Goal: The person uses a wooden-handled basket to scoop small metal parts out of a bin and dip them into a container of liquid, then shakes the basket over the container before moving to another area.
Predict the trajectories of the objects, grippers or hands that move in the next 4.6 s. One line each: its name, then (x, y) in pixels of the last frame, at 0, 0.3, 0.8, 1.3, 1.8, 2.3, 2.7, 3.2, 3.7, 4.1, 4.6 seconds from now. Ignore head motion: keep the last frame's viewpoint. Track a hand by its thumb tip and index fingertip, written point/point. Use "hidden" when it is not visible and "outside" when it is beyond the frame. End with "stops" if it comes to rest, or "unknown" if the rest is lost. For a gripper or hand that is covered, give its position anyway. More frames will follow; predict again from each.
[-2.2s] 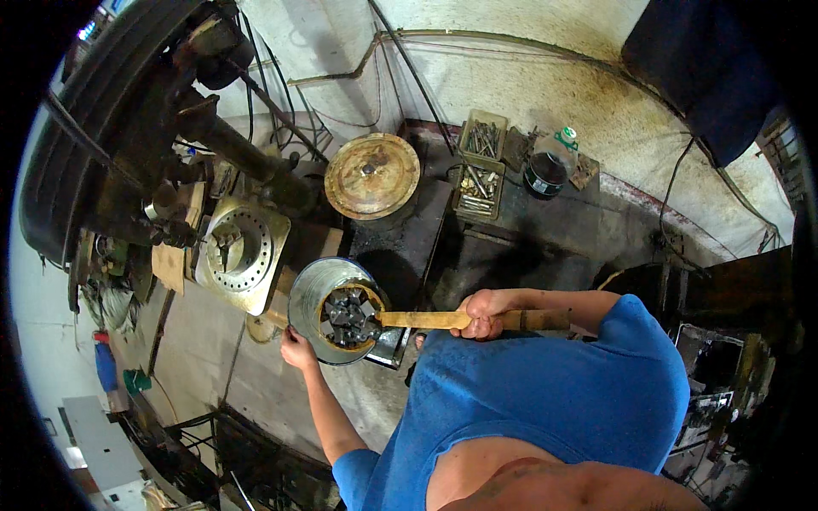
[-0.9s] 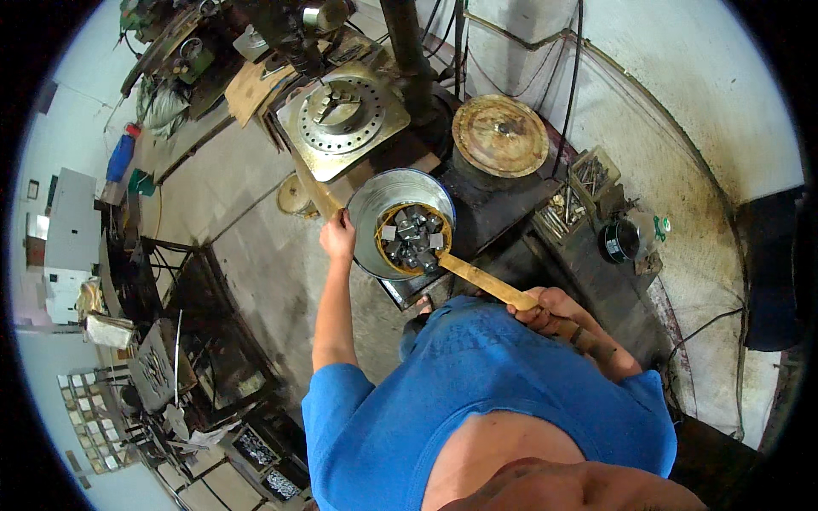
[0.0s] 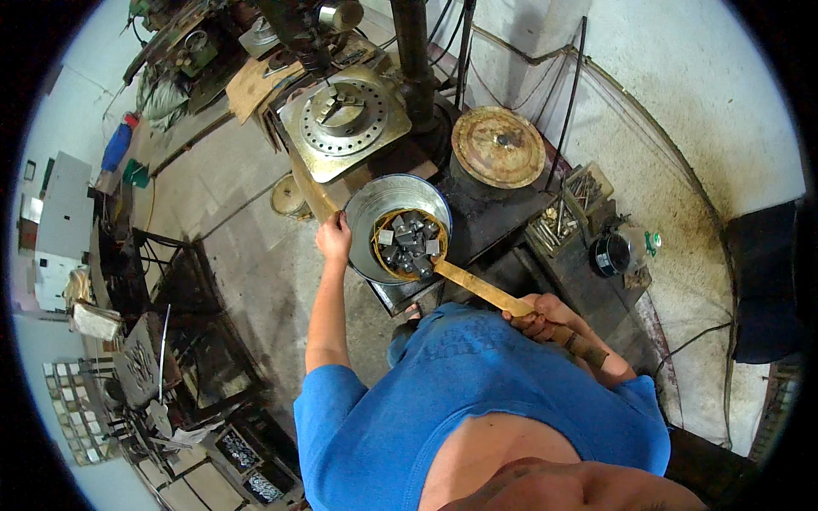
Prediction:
wooden-handled wicker scoop basket: (444, 267) (444, 268) (438, 266) (419, 249) (427, 245) (432, 235) (426, 229) (426, 252) (427, 247) (432, 243) (441, 243)
round metal bucket: (396, 227) (398, 227) (402, 225) (386, 244) stops
left hand: (343, 214)/(342, 214) (343, 214)/(342, 215) (347, 214)/(345, 213) (394, 290)/(403, 274) (483, 243)/(499, 224) (495, 235)/(511, 218) (495, 235)/(517, 218) (488, 255)/(511, 246) (491, 246)/(513, 237) (492, 233)/(509, 220) (498, 225)/(513, 215)
right hand: (540, 305)/(510, 317) (535, 304)/(511, 317) (518, 306)/(498, 311) (529, 303)/(492, 303) (520, 304)/(490, 302) (538, 319)/(507, 304) (534, 325)/(505, 311) (503, 327)/(479, 319) (513, 329)/(484, 320) (529, 296)/(499, 295) (546, 284)/(509, 287)

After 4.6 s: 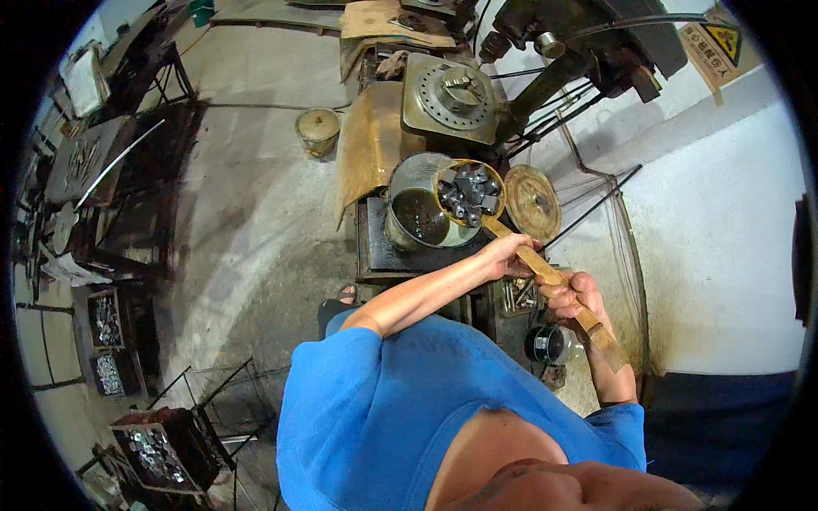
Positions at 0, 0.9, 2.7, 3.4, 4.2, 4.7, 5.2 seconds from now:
wooden-handled wicker scoop basket: (493, 225) (389, 177) (100, 303) (75, 398) (120, 443) outside outside
left hand: (530, 243)/(540, 244) (455, 191)/(472, 193) (164, 486)/(170, 487) outside/(237, 510) (321, 448)/(328, 452) (398, 444)/(401, 445) (464, 445)/(470, 448)
right hand: (578, 282)/(544, 275) (503, 251)/(454, 251) (117, 307)/(118, 299) (88, 378)/(90, 378) (104, 398)/(103, 394) (139, 489)/(141, 492) outside

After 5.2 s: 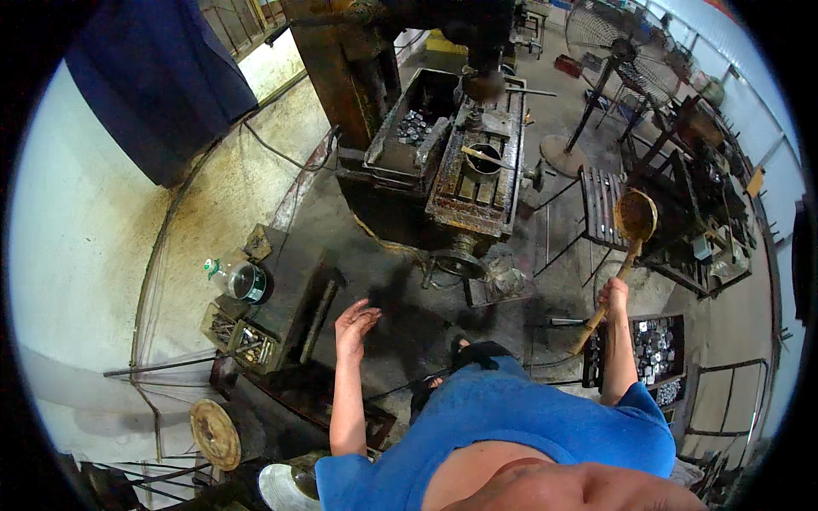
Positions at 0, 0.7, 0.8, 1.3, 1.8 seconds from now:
wooden-handled wicker scoop basket: (633, 252) (565, 223) (551, 231) (487, 238) (467, 231)
left hand: (367, 314)/(363, 299) (372, 169)/(375, 162) (382, 152)/(386, 146) (411, 118)/(421, 113) (415, 119)/(429, 115)
right hand: (612, 276)/(613, 285) (556, 264)/(549, 262) (544, 273)/(534, 270) (482, 296)/(462, 289) (424, 261)/(414, 260)

